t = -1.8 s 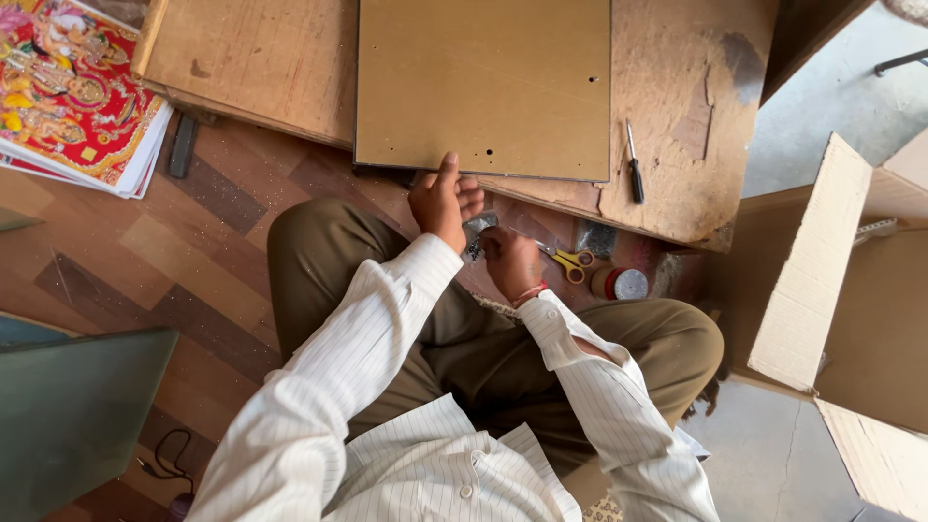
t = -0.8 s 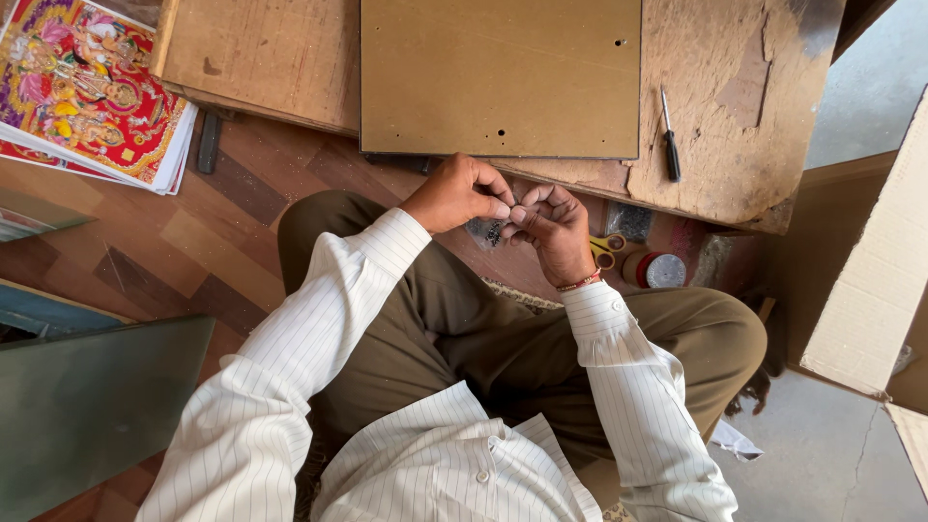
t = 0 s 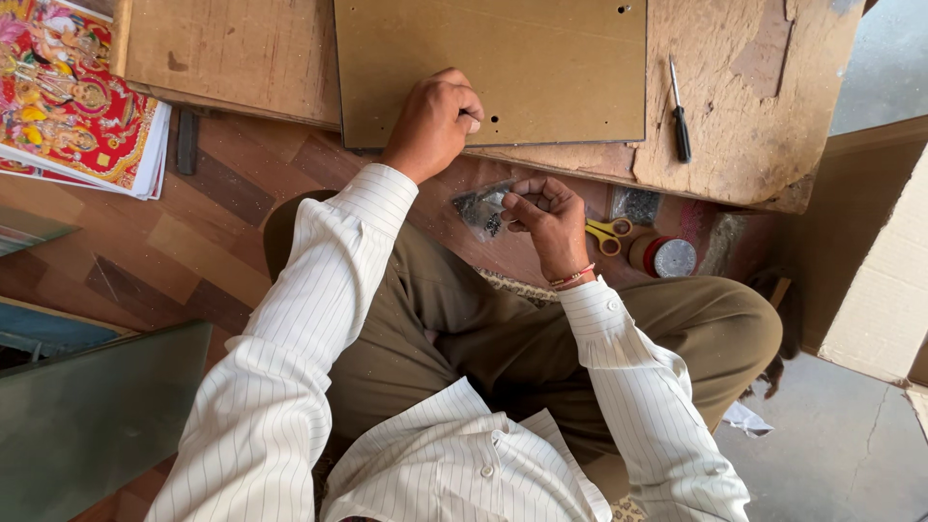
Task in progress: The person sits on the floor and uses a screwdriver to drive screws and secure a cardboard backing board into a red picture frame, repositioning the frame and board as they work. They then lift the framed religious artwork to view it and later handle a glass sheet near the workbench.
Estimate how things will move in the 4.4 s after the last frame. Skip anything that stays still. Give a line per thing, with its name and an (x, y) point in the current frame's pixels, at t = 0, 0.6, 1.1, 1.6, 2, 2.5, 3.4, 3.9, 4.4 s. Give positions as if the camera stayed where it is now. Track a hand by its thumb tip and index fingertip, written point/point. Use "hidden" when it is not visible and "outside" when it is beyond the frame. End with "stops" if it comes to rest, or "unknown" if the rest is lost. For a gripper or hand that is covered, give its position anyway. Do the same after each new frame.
black-handled screwdriver: (679, 116) (679, 116) (666, 83) (693, 69) (530, 116) (482, 95) (461, 80) stops
small screw: (478, 122) (475, 93) (465, 83) (462, 87) (444, 110) hidden hidden hidden hidden
left hand: (475, 117)/(475, 116) (470, 91)/(468, 88) (459, 84)/(457, 81) (458, 86)/(455, 84) (441, 110)/(444, 103) (440, 81)/(435, 79) (418, 82)/(421, 87) stops
right hand: (513, 194)/(515, 189) (527, 156)/(527, 155) (651, 93)/(687, 80) (698, 76)/(707, 65) (516, 125)/(524, 105) (463, 92)/(457, 43) (436, 77)/(429, 20) (428, 71)/(417, 16) (426, 72)/(415, 25)

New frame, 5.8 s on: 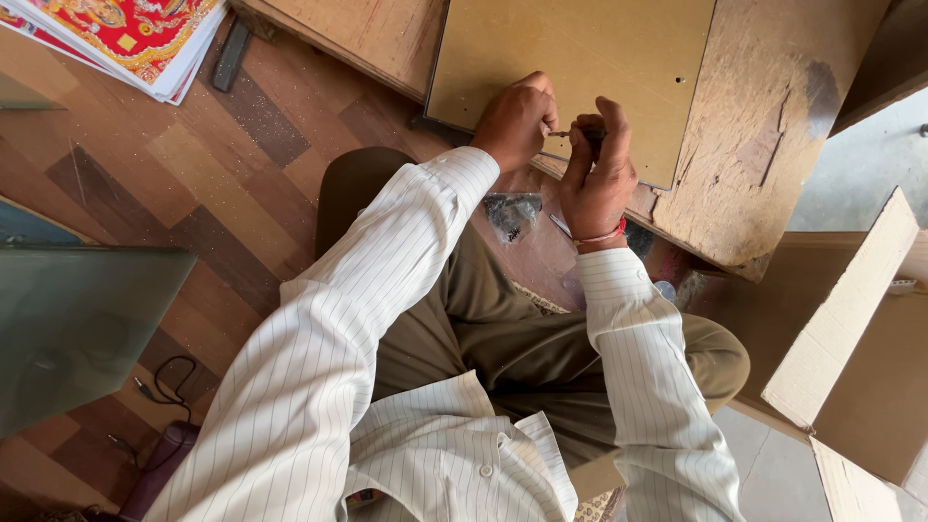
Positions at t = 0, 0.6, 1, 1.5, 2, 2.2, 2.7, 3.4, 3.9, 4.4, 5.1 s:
black-handled screwdriver: (579, 133) (587, 131) (591, 118) (588, 121) (584, 112) (582, 110) (586, 114) (585, 115) (583, 116) (585, 110) (586, 109)
left hand: (537, 124)/(546, 133) (551, 126)/(559, 127) (571, 133)/(570, 126) (567, 133)/(564, 130) (572, 129)/(566, 126) stops
right hand: (584, 130)/(605, 100) (580, 108)/(603, 113) (589, 107)/(599, 101) (589, 110)/(601, 98) (600, 104)/(599, 70) (598, 102)/(597, 70) (588, 110)/(603, 78) (588, 102)/(587, 90) (592, 111)/(602, 65) (569, 97)/(592, 102) (576, 104)/(592, 94)

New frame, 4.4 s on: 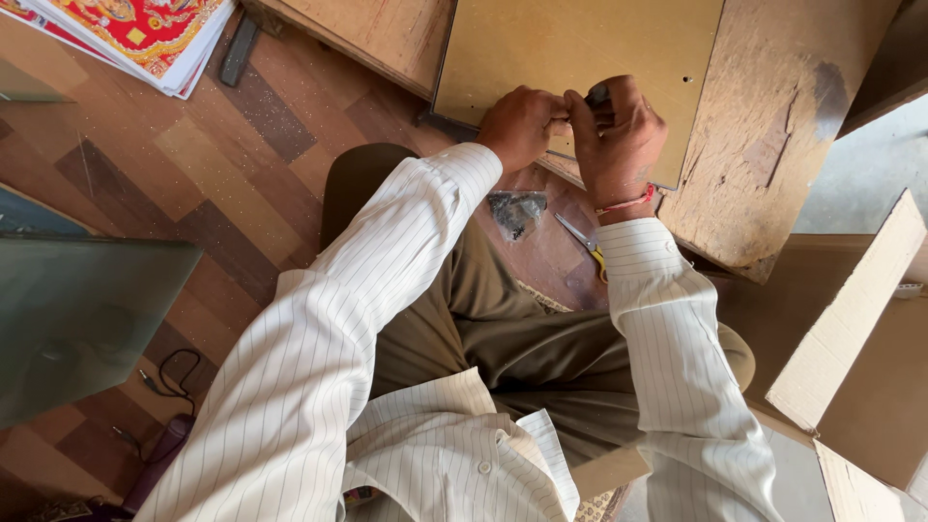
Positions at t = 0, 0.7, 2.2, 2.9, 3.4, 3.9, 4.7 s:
right hand: (573, 90)/(596, 95) (580, 97)/(597, 87) (588, 96)/(604, 80) (599, 99)/(589, 58) (598, 105)/(585, 71) (595, 103)/(582, 82) (597, 112)/(607, 93)

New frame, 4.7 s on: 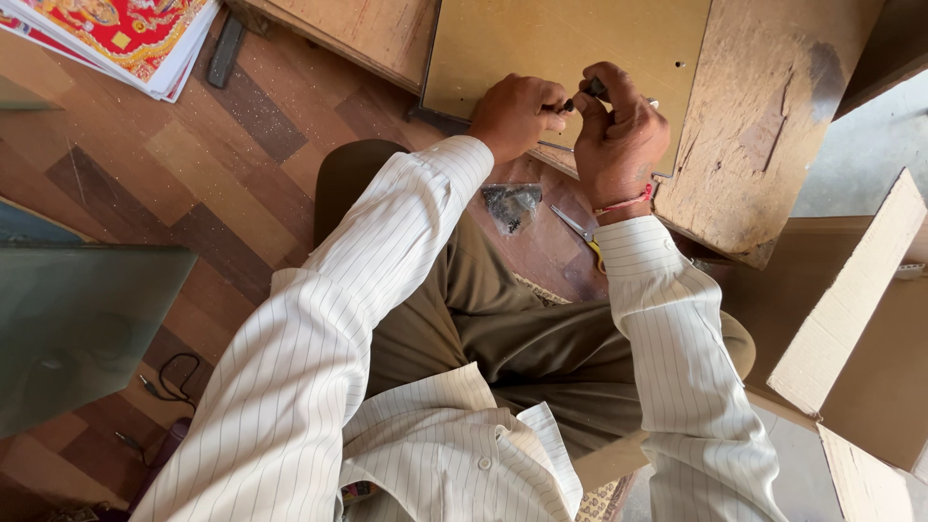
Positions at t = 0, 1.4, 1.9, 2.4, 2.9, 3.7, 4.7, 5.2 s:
black-handled screwdriver: (577, 99) (689, 194) (680, 190) (690, 193) (678, 197) (686, 167) (687, 160) (687, 178)
picture frame with brown backing board: (566, 67) (553, 88) (554, 71) (544, 75) stops
small screw: hidden hidden hidden hidden (636, 171) (637, 145) (635, 142) (637, 151)
left hand: (564, 122)/(555, 117) (539, 229)/(537, 229) (536, 226)/(538, 219) (535, 230)/(545, 226) (630, 159)/(633, 162) (632, 143)/(632, 141) (628, 142)/(630, 142) (640, 155)/(640, 152)
right hand: (583, 99)/(592, 78) (670, 179)/(668, 184) (659, 174)/(662, 179) (671, 177)/(670, 187) (660, 186)/(664, 176) (673, 164)/(670, 155) (667, 152)/(669, 138) (664, 170)/(668, 171)

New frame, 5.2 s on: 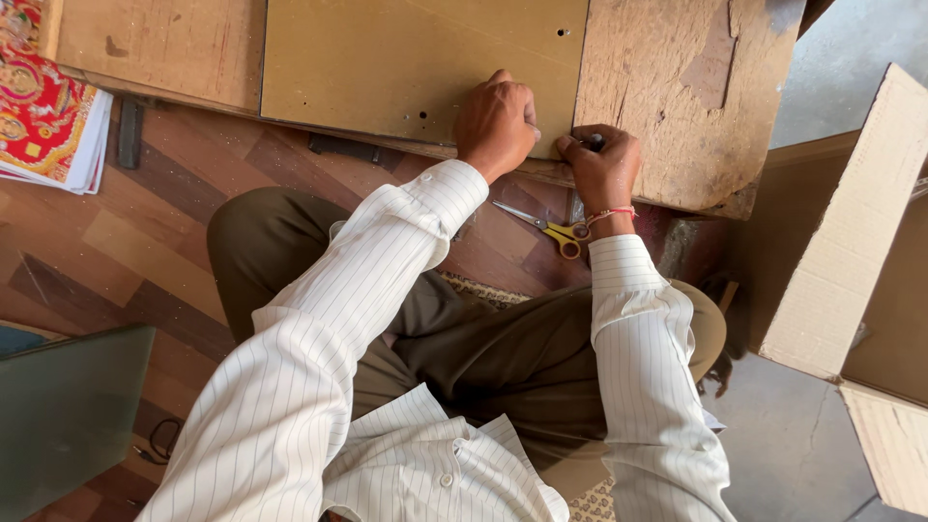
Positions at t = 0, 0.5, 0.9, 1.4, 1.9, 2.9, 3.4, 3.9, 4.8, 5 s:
black-handled screwdriver: (592, 142) (627, 144) (604, 141) (580, 138) (584, 153) (559, 144) (568, 127) (569, 130) (557, 129) (569, 128)
small screw: (522, 128) (528, 137) (532, 145) hidden hidden (529, 146) hidden hidden hidden hidden
left hand: (529, 130)/(524, 128) (528, 133)/(524, 132) (517, 136)/(523, 137) (525, 125)/(523, 132) (530, 134)/(526, 138) (516, 133)/(524, 139) (553, 141)/(557, 135) (552, 147)/(551, 139) stops
right hand: (563, 139)/(571, 139) (603, 116)/(612, 112) (599, 117)/(616, 86) (587, 140)/(617, 83) (595, 158)/(624, 101) (566, 143)/(582, 101) (572, 122)/(592, 73) (562, 123)/(580, 88) (570, 119)/(572, 83) (558, 112)/(582, 104)

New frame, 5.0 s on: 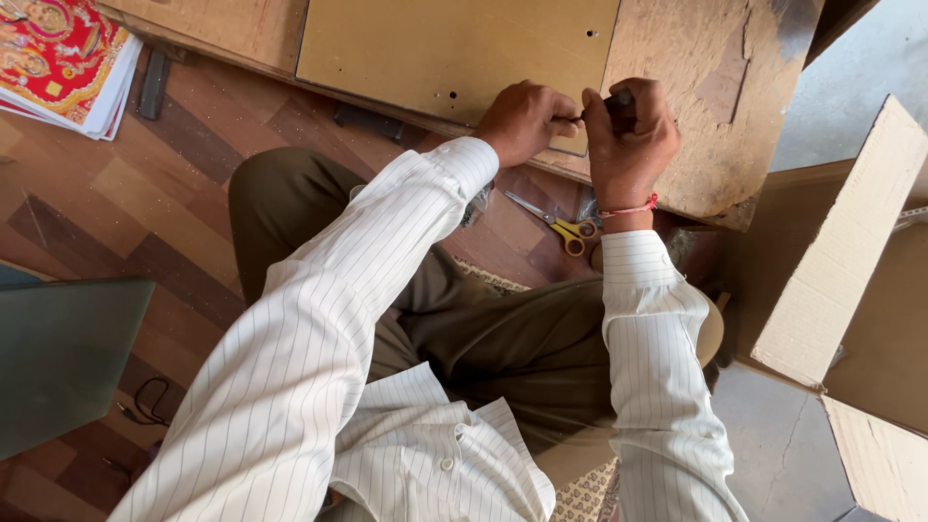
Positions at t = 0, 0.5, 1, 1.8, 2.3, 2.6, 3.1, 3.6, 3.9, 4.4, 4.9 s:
black-handled screwdriver: (600, 107) (591, 100) (584, 111) (575, 108) (573, 102) (572, 109) (566, 105) (566, 109) (561, 98) (578, 106) (576, 98)
left hand: (578, 130)/(571, 122) (577, 126)/(568, 123) (574, 128)/(573, 125) (571, 127)/(553, 129) (570, 126)/(560, 123) (565, 130)/(561, 125) (567, 128)/(563, 123) (568, 132)/(565, 123) (566, 127)/(568, 119) (575, 126)/(570, 121) (564, 126)/(563, 117)
right hand: (592, 91)/(616, 84) (596, 99)/(611, 56) (573, 102)/(589, 88) (591, 102)/(587, 80) (580, 98)/(589, 64) (572, 107)/(583, 100) (569, 95)/(571, 61) (566, 106)/(568, 99) (561, 98)/(564, 78) (576, 93)/(586, 91) (562, 87)/(580, 94)

